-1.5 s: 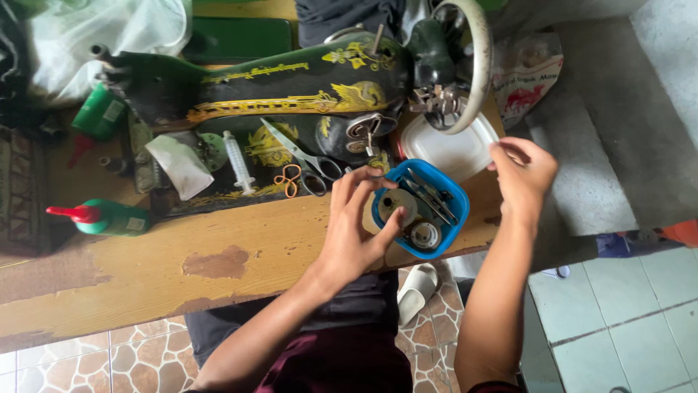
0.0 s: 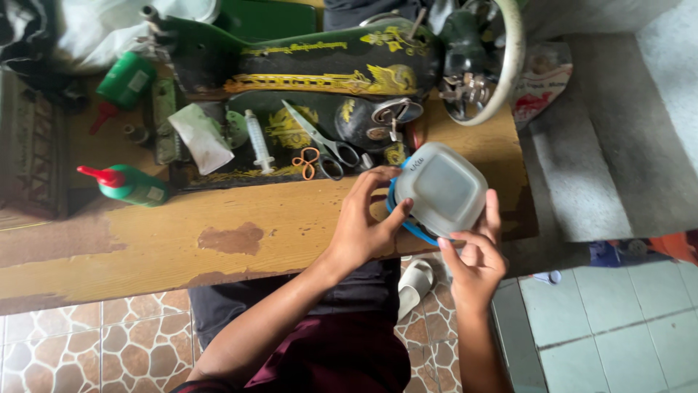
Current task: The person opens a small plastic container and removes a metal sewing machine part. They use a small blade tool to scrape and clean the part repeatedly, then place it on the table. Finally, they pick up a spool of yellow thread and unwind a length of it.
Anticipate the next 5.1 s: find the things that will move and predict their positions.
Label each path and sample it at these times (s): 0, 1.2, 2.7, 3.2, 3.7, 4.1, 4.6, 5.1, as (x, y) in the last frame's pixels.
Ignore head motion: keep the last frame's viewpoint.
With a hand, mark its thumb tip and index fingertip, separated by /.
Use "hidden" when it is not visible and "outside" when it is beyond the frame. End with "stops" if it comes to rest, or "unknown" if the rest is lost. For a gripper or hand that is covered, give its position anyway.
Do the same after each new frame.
blue plastic container: (420, 218) (431, 217) (425, 217) (443, 202) (445, 202) (446, 202) (447, 202) (435, 201)
translucent white container lid: (441, 190) (436, 192) (436, 193) (519, 191) (511, 180) (492, 170) (483, 164) (484, 163)
left hand: (409, 201)/(399, 176) (410, 206)/(398, 170) (414, 206)/(402, 167) (453, 255)/(400, 174) (449, 250)/(411, 163) (447, 254)/(413, 162) (449, 255)/(413, 160) (409, 243)/(377, 183)
right hand: (440, 240)/(452, 238) (425, 239)/(489, 184) (423, 233)/(478, 171) (483, 212)/(563, 187) (480, 205)/(558, 173) (479, 196)/(537, 159) (486, 211)/(526, 155) (504, 188)/(524, 171)

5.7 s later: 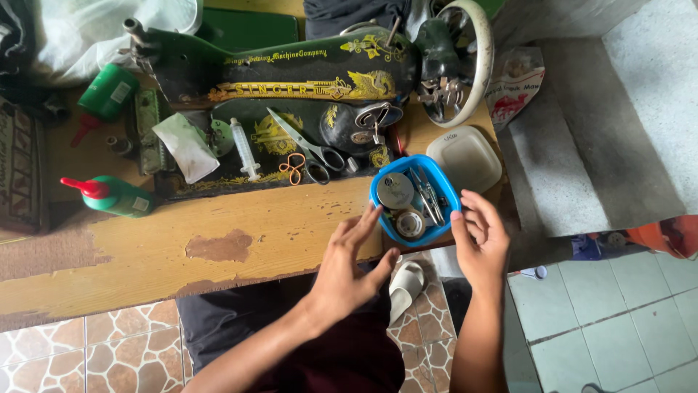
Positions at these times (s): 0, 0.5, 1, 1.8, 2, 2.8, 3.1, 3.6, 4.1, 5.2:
small metal thread snips: (428, 195) (428, 195) (428, 195) (414, 203) (346, 225) (264, 227) (260, 231) (267, 233) (260, 239) (267, 239)
left hand: (396, 258)/(376, 204) (379, 227)/(368, 185) (376, 228)/(371, 193) (349, 243)/(351, 225) (335, 236)/(340, 219) (251, 240)/(251, 237) (248, 244)/(236, 214) (251, 250)/(245, 220) (246, 253)/(243, 235) (252, 252)/(250, 232)
right hand: (455, 215)/(465, 194) (432, 224)/(446, 210) (419, 219)/(436, 215) (421, 226)/(431, 226) (361, 247)/(368, 244) (270, 239)/(258, 213) (276, 240)/(270, 218) (284, 243)/(279, 222) (283, 244)/(275, 227) (285, 247)/(276, 228)

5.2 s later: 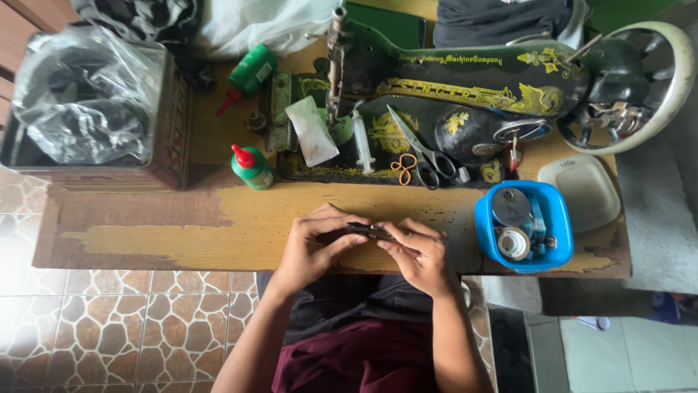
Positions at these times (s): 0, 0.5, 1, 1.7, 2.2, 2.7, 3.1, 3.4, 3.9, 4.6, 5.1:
small metal thread snips: (372, 231) (378, 227) (384, 214) (399, 205) (397, 213) (396, 209) (397, 208) (395, 214) stops
left hand: (362, 241)/(364, 222) (361, 237)/(356, 232) (366, 249)/(376, 216) (393, 216)/(393, 214) (389, 213)/(390, 207) (392, 210)/(389, 195) (390, 209)/(400, 195) (388, 207)/(401, 196) (395, 210)/(406, 202) (393, 210)/(402, 207) (393, 212)/(402, 211)
right hand: (384, 241)/(381, 222) (381, 240)/(382, 220) (381, 237)/(387, 219) (407, 226)/(396, 230) (412, 230)/(405, 242) (404, 233)/(398, 220) (404, 236)/(400, 224) (403, 234)/(399, 226) (403, 229)/(402, 226) (404, 229)/(404, 215) (396, 234)/(402, 215)

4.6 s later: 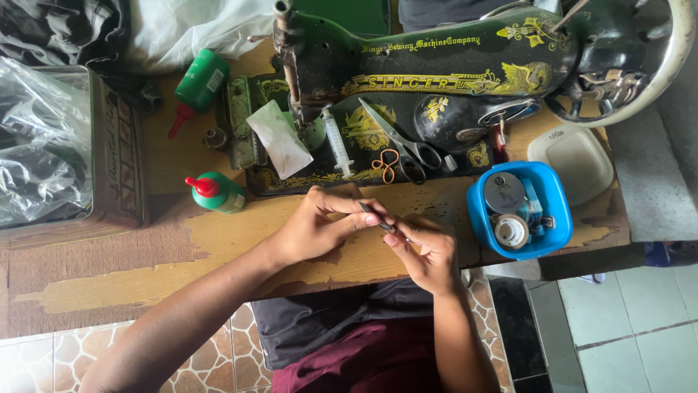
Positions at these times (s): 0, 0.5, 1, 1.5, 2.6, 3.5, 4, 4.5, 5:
small metal thread snips: (382, 222) (380, 223) (378, 226) (369, 216) (379, 213) (386, 240) stops
left hand: (375, 222)/(385, 217) (375, 224)/(386, 221) (370, 224)/(382, 221) (356, 205)/(372, 196) (377, 239)/(380, 219) (373, 257)/(384, 229) (373, 258)/(381, 236) (371, 256)/(388, 238) (373, 263)/(387, 234)
right hand: (389, 235)/(388, 221) (382, 243)/(386, 222) (378, 246)/(383, 225) (384, 246)/(388, 241) (395, 241)/(400, 209) (387, 251)/(398, 226) (387, 251)/(397, 236) (385, 252)/(393, 234) (386, 254)/(398, 230)

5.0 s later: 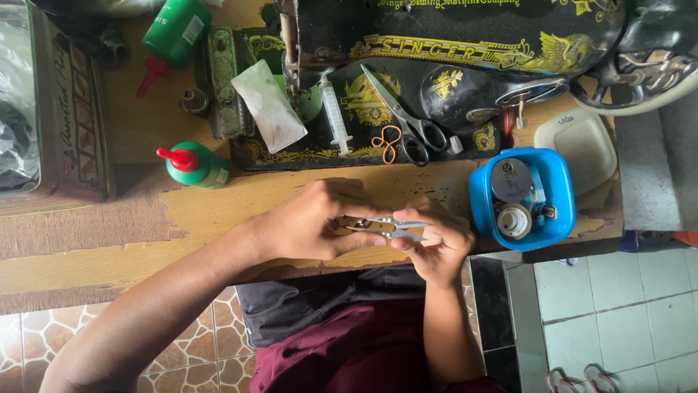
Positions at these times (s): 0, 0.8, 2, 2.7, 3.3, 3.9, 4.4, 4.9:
small metal thread snips: (387, 227) (375, 191) (376, 188) (378, 191) (373, 176) (395, 211) (388, 199) (385, 197)
left hand: (374, 249)/(391, 217) (371, 206)/(387, 195) (372, 202)/(391, 182) (372, 205)/(387, 187) (370, 198)/(392, 173) (378, 227)/(392, 211) (367, 212)/(378, 185) (365, 206)/(375, 194)
right hand: (388, 238)/(401, 213) (385, 214)/(399, 191) (386, 207)/(391, 188) (384, 212)/(393, 189) (396, 221)/(400, 194) (391, 217)/(399, 197) (404, 215)/(417, 195) (385, 213)/(386, 195)

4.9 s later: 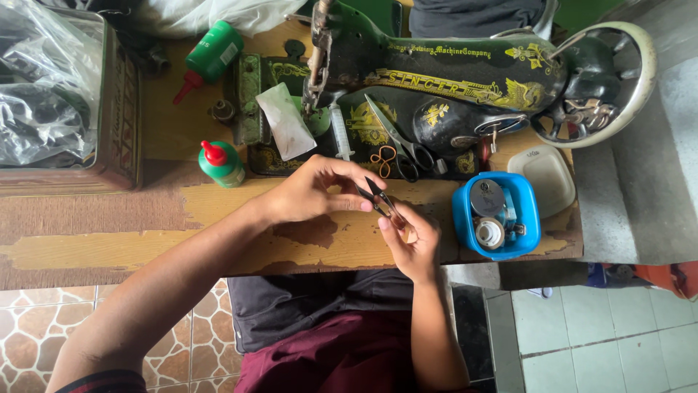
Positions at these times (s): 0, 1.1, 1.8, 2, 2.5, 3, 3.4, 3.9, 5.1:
small metal thread snips: (383, 203) (396, 206) (397, 204) (399, 207) (381, 215) (383, 214) (383, 210) (382, 217) (382, 202)
left hand: (366, 207)/(375, 197) (371, 224)/(396, 182) (371, 217)/(396, 183) (371, 209)/(392, 175) (370, 214)/(383, 203) (372, 211)/(384, 199) (371, 209)/(382, 198) (369, 215)/(378, 204) (379, 208)/(387, 188)
right hand: (382, 220)/(384, 203) (389, 214)/(388, 205) (390, 214)/(387, 205) (390, 216)/(387, 206) (379, 224)/(378, 207) (380, 223)/(380, 207) (379, 225)/(380, 204) (380, 228)/(378, 215) (393, 218)/(404, 188)

